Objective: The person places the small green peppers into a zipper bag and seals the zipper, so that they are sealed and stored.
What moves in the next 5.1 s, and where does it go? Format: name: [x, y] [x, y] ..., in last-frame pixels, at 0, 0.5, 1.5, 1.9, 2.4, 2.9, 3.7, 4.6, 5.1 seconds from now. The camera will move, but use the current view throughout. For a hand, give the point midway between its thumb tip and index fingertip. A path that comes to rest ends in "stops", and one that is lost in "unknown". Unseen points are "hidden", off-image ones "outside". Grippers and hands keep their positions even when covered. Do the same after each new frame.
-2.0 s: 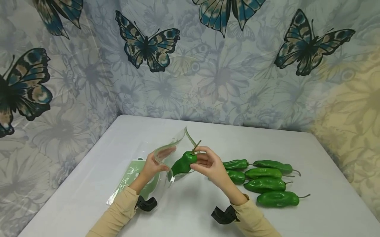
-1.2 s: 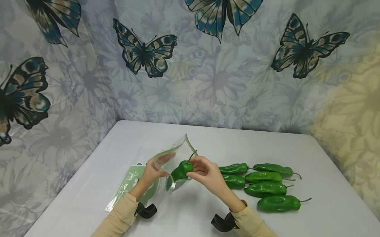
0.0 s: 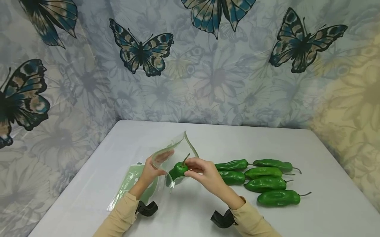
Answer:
clear zipper bag with green rim: [170, 165] [169, 167] [167, 168] [168, 169] [165, 167] [166, 169] [163, 169] [165, 170] [163, 167]
green pepper: [177, 171] [174, 174] [169, 176] [171, 175] [168, 173] [169, 174] [167, 174] stops
green pepper: [232, 178] [232, 178] [232, 178] [232, 178] [232, 178] [219, 178] [218, 180] [220, 182] [220, 177]
right hand: [188, 169] [187, 170] [195, 164] [215, 159] [235, 170] [239, 175] [244, 179] [243, 180] [243, 176]

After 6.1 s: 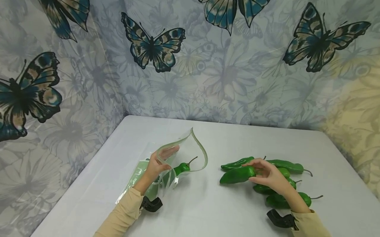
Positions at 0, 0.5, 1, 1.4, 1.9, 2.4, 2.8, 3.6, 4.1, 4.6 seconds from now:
green pepper: [238, 175] [238, 177] [237, 177] [222, 178] [222, 178] [219, 177] [227, 174] [231, 165] [232, 159] [233, 158]
right hand: [254, 173] [253, 171] [252, 171] [248, 172] [236, 163] [222, 165] [229, 161] [237, 160] [244, 155] [248, 153]

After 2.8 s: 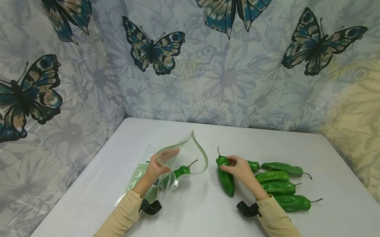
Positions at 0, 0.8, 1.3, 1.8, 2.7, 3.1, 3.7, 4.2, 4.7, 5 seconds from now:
green pepper: [226, 176] [229, 166] [231, 160] [231, 160] [222, 154] [217, 152] [207, 155] [200, 158] stops
right hand: [228, 163] [236, 162] [243, 157] [247, 155] [241, 149] [235, 149] [226, 153] [219, 154] [217, 155] [214, 157]

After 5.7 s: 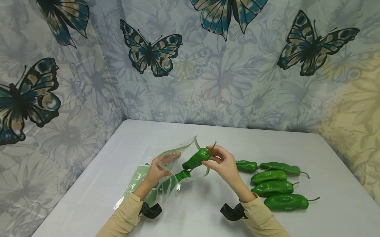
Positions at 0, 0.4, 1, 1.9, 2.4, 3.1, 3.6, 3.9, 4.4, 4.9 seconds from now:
green pepper: [197, 159] [195, 162] [196, 163] [183, 168] stops
right hand: [209, 156] [210, 160] [208, 159] [210, 159] [232, 147] [255, 149] [260, 153] [263, 153] [260, 155] [257, 157]

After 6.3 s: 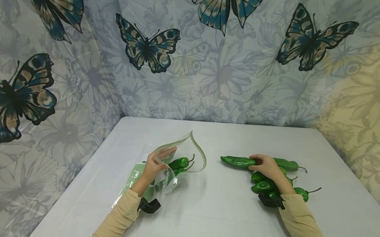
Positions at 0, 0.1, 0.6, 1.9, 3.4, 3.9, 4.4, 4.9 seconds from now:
green pepper: [239, 162] [239, 162] [237, 161] [239, 159] [240, 151] [241, 148] [241, 147] [234, 146]
right hand: [255, 163] [254, 163] [253, 163] [254, 155] [258, 147] [261, 147] [261, 145] [254, 142]

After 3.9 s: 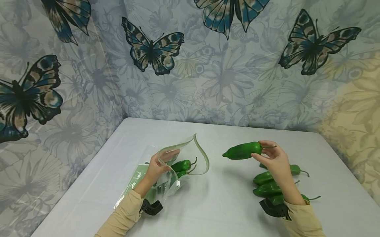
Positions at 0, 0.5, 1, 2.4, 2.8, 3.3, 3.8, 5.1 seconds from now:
green pepper: [243, 151] [243, 150] [236, 148] [206, 152] [199, 153] [191, 160] [189, 164] [185, 167]
right hand: [263, 150] [263, 147] [256, 145] [226, 146] [218, 148] [209, 154] [205, 157] [198, 164]

